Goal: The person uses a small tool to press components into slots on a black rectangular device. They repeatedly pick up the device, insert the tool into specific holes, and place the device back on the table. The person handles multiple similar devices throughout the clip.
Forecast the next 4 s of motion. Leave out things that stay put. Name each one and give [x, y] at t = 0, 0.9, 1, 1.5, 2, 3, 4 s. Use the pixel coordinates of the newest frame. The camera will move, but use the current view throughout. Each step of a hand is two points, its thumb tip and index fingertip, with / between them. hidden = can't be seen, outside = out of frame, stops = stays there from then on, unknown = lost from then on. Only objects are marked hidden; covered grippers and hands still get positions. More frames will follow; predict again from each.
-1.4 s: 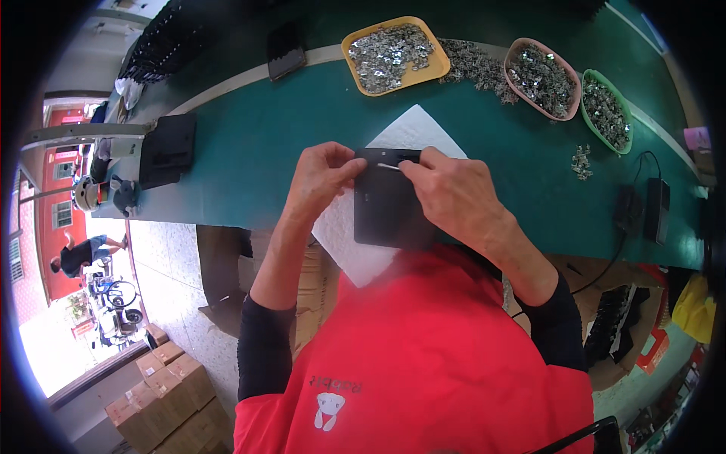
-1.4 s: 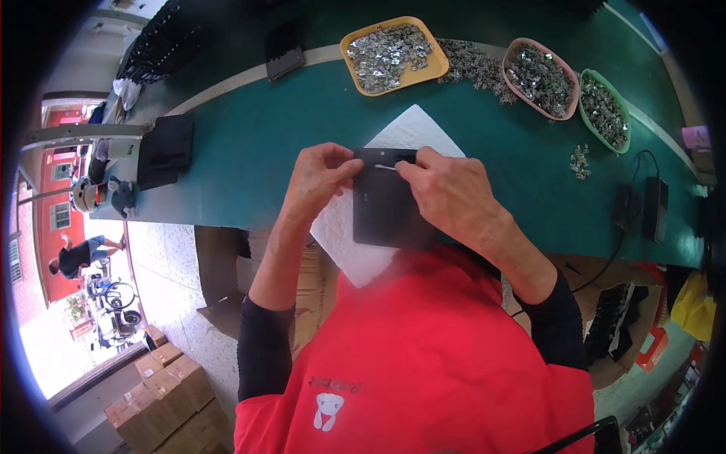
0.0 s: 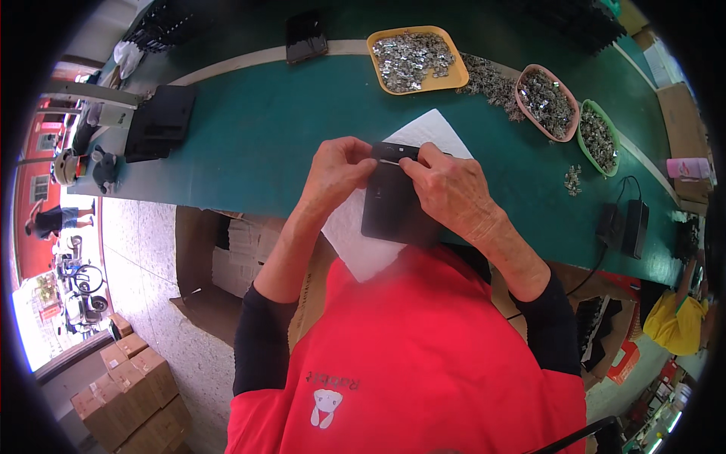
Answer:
black rectangular plastic panel: [403, 195] [404, 197] [405, 198] [408, 192] [367, 151] [352, 168] [353, 166]
small wooden-handled pick tool: [404, 165] [401, 165] [398, 165] [448, 159] [494, 156] [404, 196] [443, 160]
left hand: [373, 160]/[373, 155] [372, 164]/[375, 157] [374, 164]/[377, 158] [381, 152]/[368, 148] [399, 172]/[420, 164] [378, 199]/[377, 188] [388, 205]/[385, 180]
right hand: [419, 176]/[419, 176] [420, 177]/[413, 171] [415, 182]/[412, 179] [412, 166]/[410, 166] [497, 163]/[487, 156] [415, 198]/[413, 198] [434, 160]/[430, 158]

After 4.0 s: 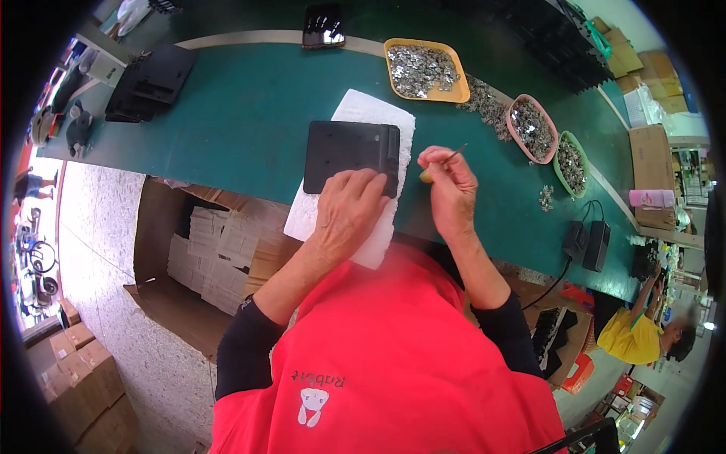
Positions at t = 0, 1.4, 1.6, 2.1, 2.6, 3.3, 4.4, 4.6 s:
black rectangular plastic panel: [352, 158] [353, 157] [352, 159] [351, 157] [353, 151] [514, 130] [595, 61] [602, 71]
small wooden-handled pick tool: [441, 163] [427, 103] [407, 103] [410, 126] [445, 142] [526, 172] [607, 91] [623, 103]
left hand: [379, 201]/[383, 176] [396, 193]/[393, 156] [395, 194]/[393, 159] [391, 193]/[396, 168] [385, 190]/[386, 163] [484, 136]/[499, 119] [401, 103]/[403, 103] [408, 100]/[410, 100]
right hand: [432, 162]/[429, 159] [399, 112]/[407, 120] [386, 108]/[403, 112] [398, 127]/[403, 125] [425, 150]/[419, 148] [507, 154]/[498, 140] [610, 76]/[608, 78] [619, 84]/[617, 85]

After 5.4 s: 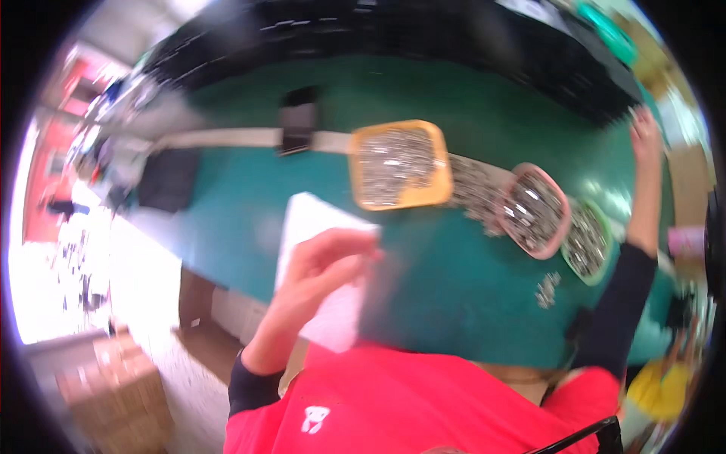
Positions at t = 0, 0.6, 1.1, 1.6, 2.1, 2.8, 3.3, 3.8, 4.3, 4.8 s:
black rectangular plastic panel: [172, 177] [187, 166] [176, 164] [187, 153] [328, 263] [361, 303] [368, 309] [363, 307] [355, 308] [356, 306]
small wooden-handled pick tool: [599, 184] [470, 267] [459, 299] [568, 296] [574, 289] [435, 265] [422, 246] [414, 242] stops
small metal clip: hidden hidden hidden hidden hidden [410, 272] [406, 256] [404, 253] [407, 254] hidden
left hand: [357, 263]/[367, 241] [188, 181]/[180, 196] [178, 177]/[179, 183] [177, 175]/[178, 172] [302, 223]/[315, 219] [343, 257]/[352, 248] [377, 282]/[370, 255] stops
right hand: [639, 104]/[633, 99] [459, 272]/[451, 271] [455, 308]/[445, 304] [558, 295]/[563, 290] [565, 284]/[570, 286] [416, 275]/[416, 271] [405, 259]/[410, 261] [404, 254]/[412, 258] [409, 255]/[414, 260] [405, 253]/[416, 254]

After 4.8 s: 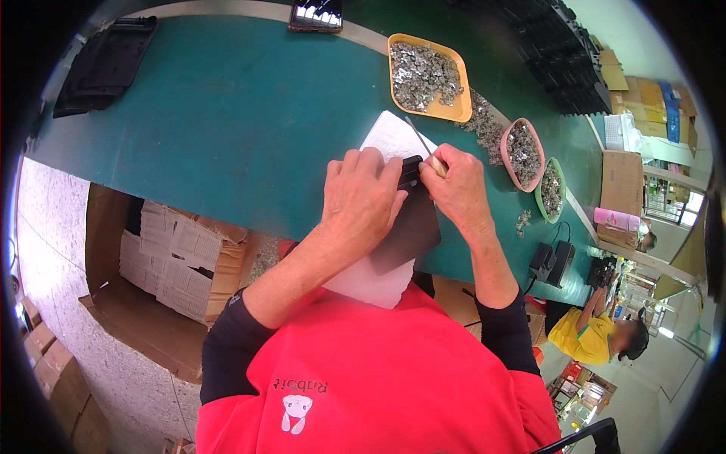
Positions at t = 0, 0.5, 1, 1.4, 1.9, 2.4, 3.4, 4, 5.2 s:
small wooden-handled pick tool: [431, 155] [436, 153] [436, 186] [431, 186] [426, 184] [422, 184] [410, 188] [392, 179] [391, 178]
left hand: [397, 195]/[396, 166] [396, 195]/[398, 163] [389, 200]/[407, 174] [388, 199]/[406, 174] [387, 202]/[418, 175] [387, 197]/[416, 174] [373, 179]/[355, 157] [377, 187]/[359, 162] [379, 188]/[363, 162]
right hand: [424, 164]/[432, 169] [418, 166]/[427, 168] [442, 193]/[435, 176] [436, 204]/[429, 179] [434, 210]/[428, 178] [426, 213]/[429, 189] [419, 200]/[411, 180] [410, 201]/[400, 185] [409, 202]/[393, 176]

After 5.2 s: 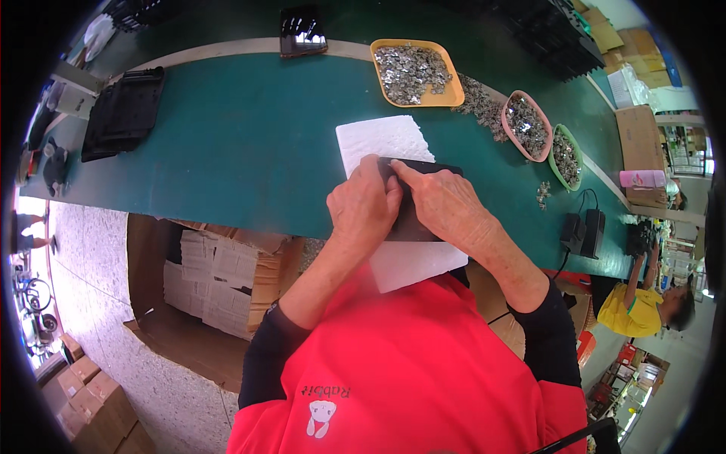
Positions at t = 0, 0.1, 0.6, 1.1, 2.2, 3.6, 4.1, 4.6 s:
black rectangular plastic panel: [416, 202] [417, 201] [420, 201] [418, 202] [418, 203] [397, 200] [390, 178] [390, 178]
small wooden-handled pick tool: [399, 170] [400, 169] [402, 169] [405, 170] hidden hidden [487, 142] [475, 160]
small metal clip: hidden hidden hidden hidden hidden hidden [457, 136] [443, 172]
left hand: [391, 182]/[372, 161] [391, 181]/[373, 160] [395, 180]/[378, 162] [392, 179]/[374, 158] [394, 181]/[378, 169] [405, 165]/[428, 164] [454, 147]/[450, 138] [440, 175]/[432, 180]
right hand: [419, 189]/[401, 168] [414, 193]/[406, 175] [399, 191]/[401, 185] [418, 197]/[409, 166] [412, 185]/[408, 177] [479, 121]/[481, 121] [464, 133]/[462, 137] [450, 175]/[446, 175]

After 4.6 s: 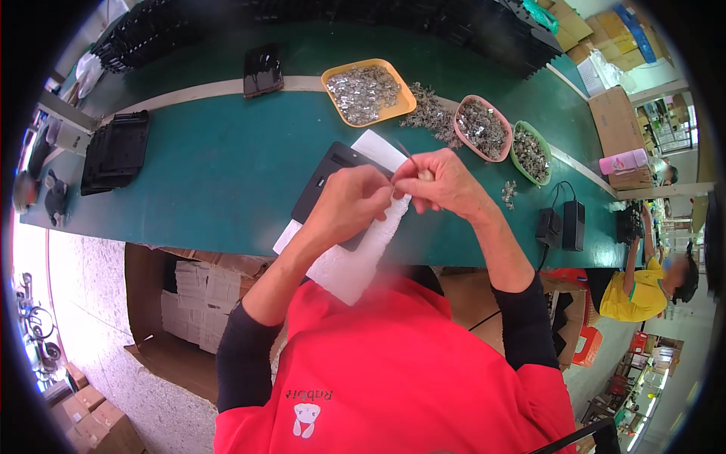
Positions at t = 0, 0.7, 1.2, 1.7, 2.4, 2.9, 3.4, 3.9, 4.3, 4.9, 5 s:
black rectangular plastic panel: [343, 196] [346, 196] [344, 196] [340, 196] [340, 197] [341, 196] [346, 209] stops
small wooden-handled pick tool: [421, 169] [410, 179] [403, 155] [390, 172] [387, 200] [376, 161] [400, 184] [382, 188] [382, 189] [387, 196] [387, 195]
small metal clip: [392, 185] [383, 202] [384, 164] hidden hidden hidden hidden hidden hidden hidden hidden
left hand: [389, 188]/[384, 193] [356, 193]/[341, 180] [343, 159]/[345, 147] [353, 163]/[358, 156] [354, 163]/[362, 155] [352, 164]/[360, 154] [333, 177]/[329, 161] [349, 209]/[363, 187] stops
right hand: [398, 186]/[396, 188] [390, 199]/[391, 204] [392, 164]/[391, 158] [386, 178]/[386, 173] [391, 187]/[392, 188] [379, 184]/[383, 170] [411, 197]/[399, 180] [400, 214]/[384, 186] [401, 218]/[382, 187] [396, 215]/[381, 185] [391, 212]/[379, 187]

